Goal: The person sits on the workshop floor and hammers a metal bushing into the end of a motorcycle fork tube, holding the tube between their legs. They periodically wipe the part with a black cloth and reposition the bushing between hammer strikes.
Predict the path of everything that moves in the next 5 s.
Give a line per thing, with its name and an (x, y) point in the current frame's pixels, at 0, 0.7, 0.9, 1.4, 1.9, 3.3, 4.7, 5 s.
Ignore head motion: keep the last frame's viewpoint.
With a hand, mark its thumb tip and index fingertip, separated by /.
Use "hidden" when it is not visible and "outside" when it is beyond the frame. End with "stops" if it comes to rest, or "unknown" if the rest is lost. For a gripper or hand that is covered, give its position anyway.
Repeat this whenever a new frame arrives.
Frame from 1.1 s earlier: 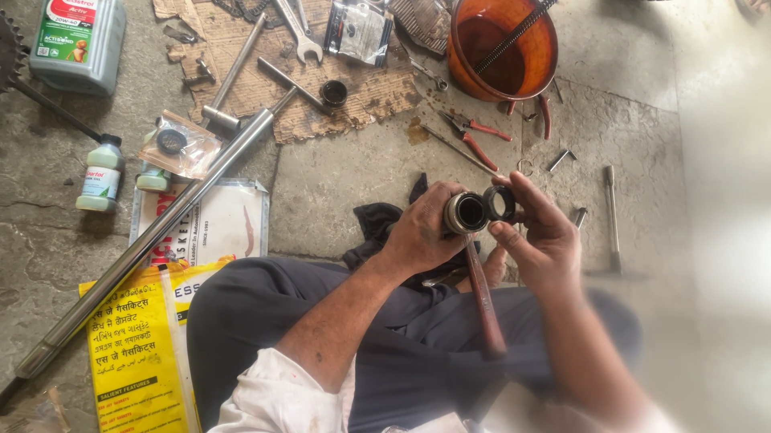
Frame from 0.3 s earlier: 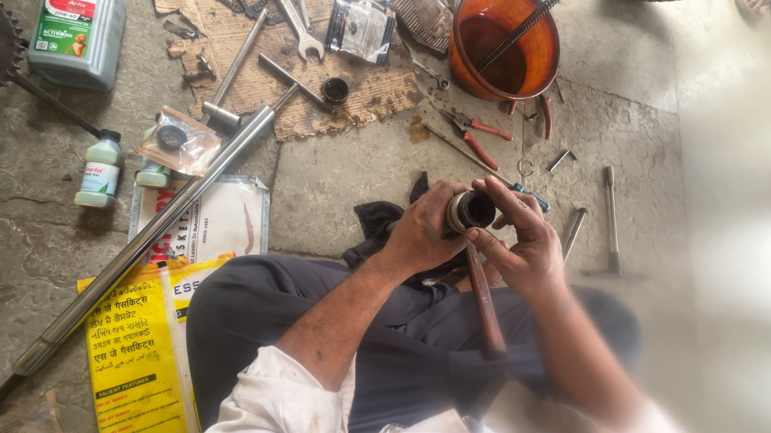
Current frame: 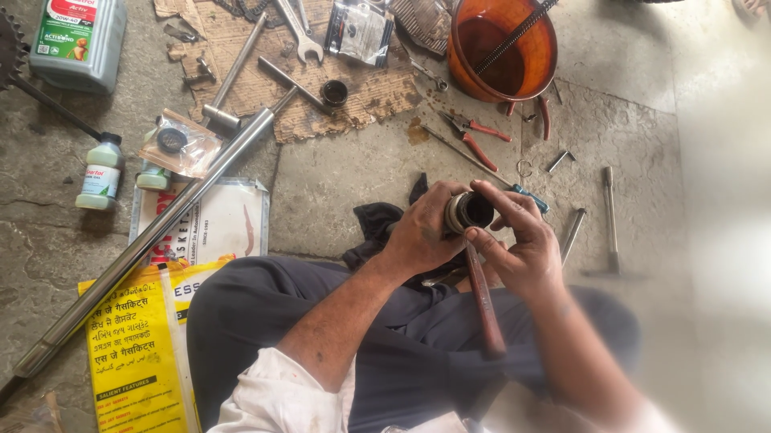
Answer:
metal outer fork tube: (454, 214) (447, 210) (446, 209) (448, 208) (445, 216) (446, 213) (441, 213) (437, 212)
black ring bushing: (477, 209) (464, 203) (464, 202) (466, 202) (464, 210) (461, 210) stops
wooden-handled ball-peen hammer: (479, 286) (473, 275) (500, 255) (544, 189) (491, 196) (473, 186) (464, 190) (498, 168)
left hand: (477, 230)/(468, 191) (472, 227)/(455, 183) (470, 232)/(459, 175) (454, 220)/(462, 186) (473, 247)/(466, 193) (466, 237)/(456, 180) (457, 236)/(468, 196) (454, 233)/(464, 199)
right hand: (467, 239)/(482, 183) (463, 292)/(487, 259) (498, 273)/(502, 251) (544, 283)/(542, 249) (504, 286)/(520, 217) (483, 257)/(502, 191) (486, 276)/(498, 207) (506, 267)/(531, 198)

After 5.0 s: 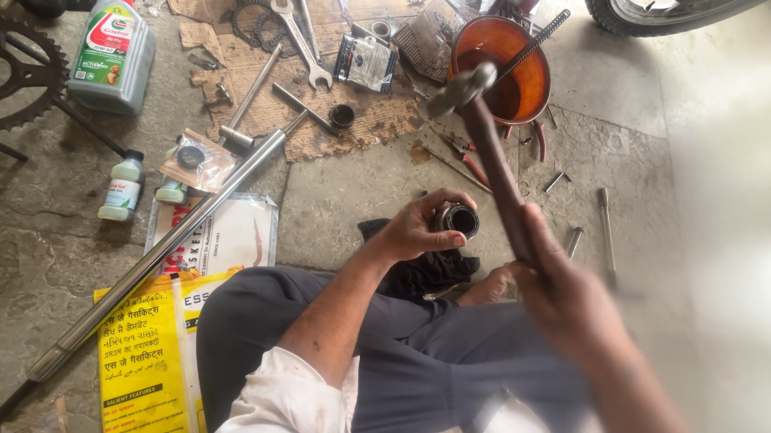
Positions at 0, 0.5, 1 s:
wooden-handled ball-peen hammer: (502, 180) (594, 147) (562, 164)
right hand: (512, 273)/(533, 209) (531, 270)/(527, 219) (550, 261)/(561, 208)

